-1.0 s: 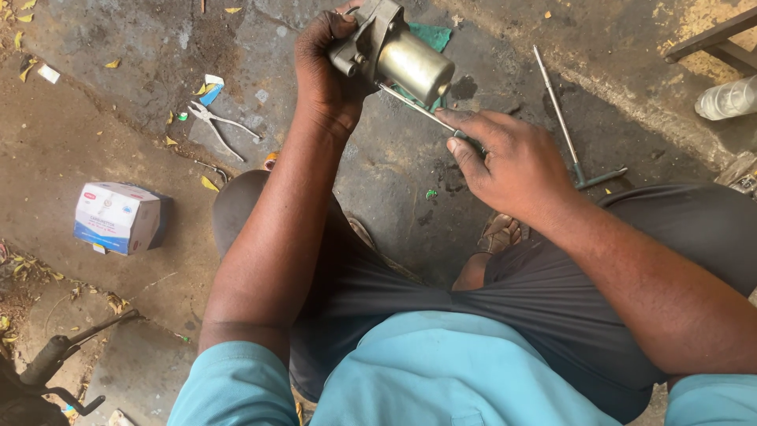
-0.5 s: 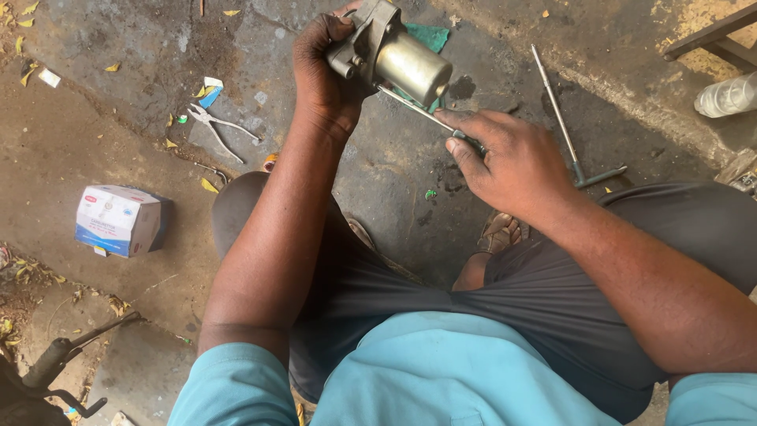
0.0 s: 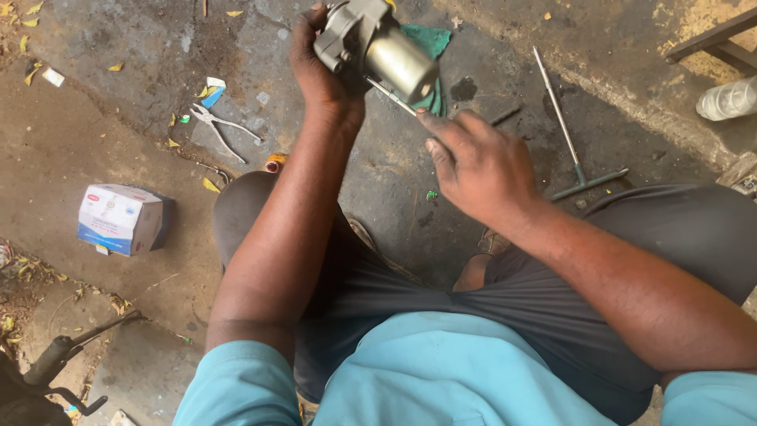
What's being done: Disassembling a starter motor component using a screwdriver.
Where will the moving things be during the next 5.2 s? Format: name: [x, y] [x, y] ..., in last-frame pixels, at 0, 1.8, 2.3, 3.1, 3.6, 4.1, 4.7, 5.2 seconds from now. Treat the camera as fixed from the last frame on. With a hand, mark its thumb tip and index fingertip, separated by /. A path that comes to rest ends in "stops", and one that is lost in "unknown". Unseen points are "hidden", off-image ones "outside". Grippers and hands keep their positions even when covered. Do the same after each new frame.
metal starter motor: [378, 47] hidden hidden [373, 45] [335, 28] [335, 23] [333, 30] [334, 30]
green-handled screwdriver: [409, 110] [409, 122] [373, 96] [373, 93] [390, 112] [417, 83] stops
right hand: [428, 149]/[423, 118] [410, 140]/[413, 118] [391, 136]/[382, 95] [387, 134]/[382, 103] [386, 124]/[381, 95] [419, 104]/[420, 74] [416, 112]/[416, 83] [417, 112]/[418, 86]

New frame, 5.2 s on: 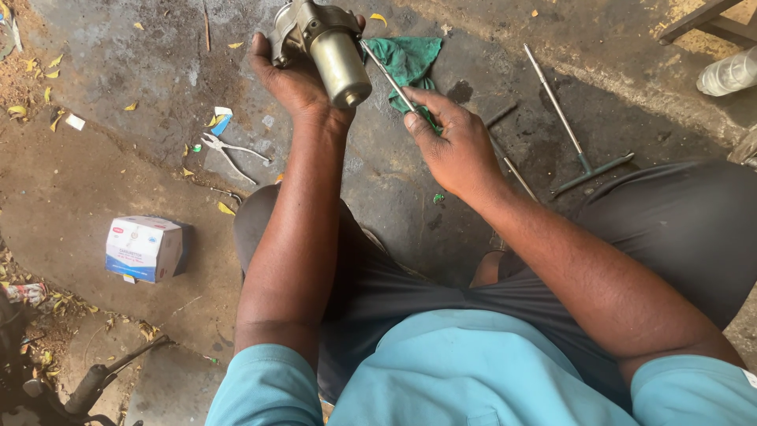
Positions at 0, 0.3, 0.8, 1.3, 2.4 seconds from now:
metal starter motor: [324, 51] [326, 52] [341, 40] [339, 47] [534, 145]
green-handled screwdriver: [402, 96] [404, 96] [404, 74] [418, 81] [576, 138]
left hand: [258, 35]/[315, 3] [258, 37]/[314, 4] [266, 23]/outside [273, 36]/[294, 27] [540, 159]/[519, 126]
right hand: [409, 120]/[408, 95] [409, 118]/[409, 92] [415, 118]/[412, 76] [437, 127]/[424, 83] [538, 216]/[554, 143]

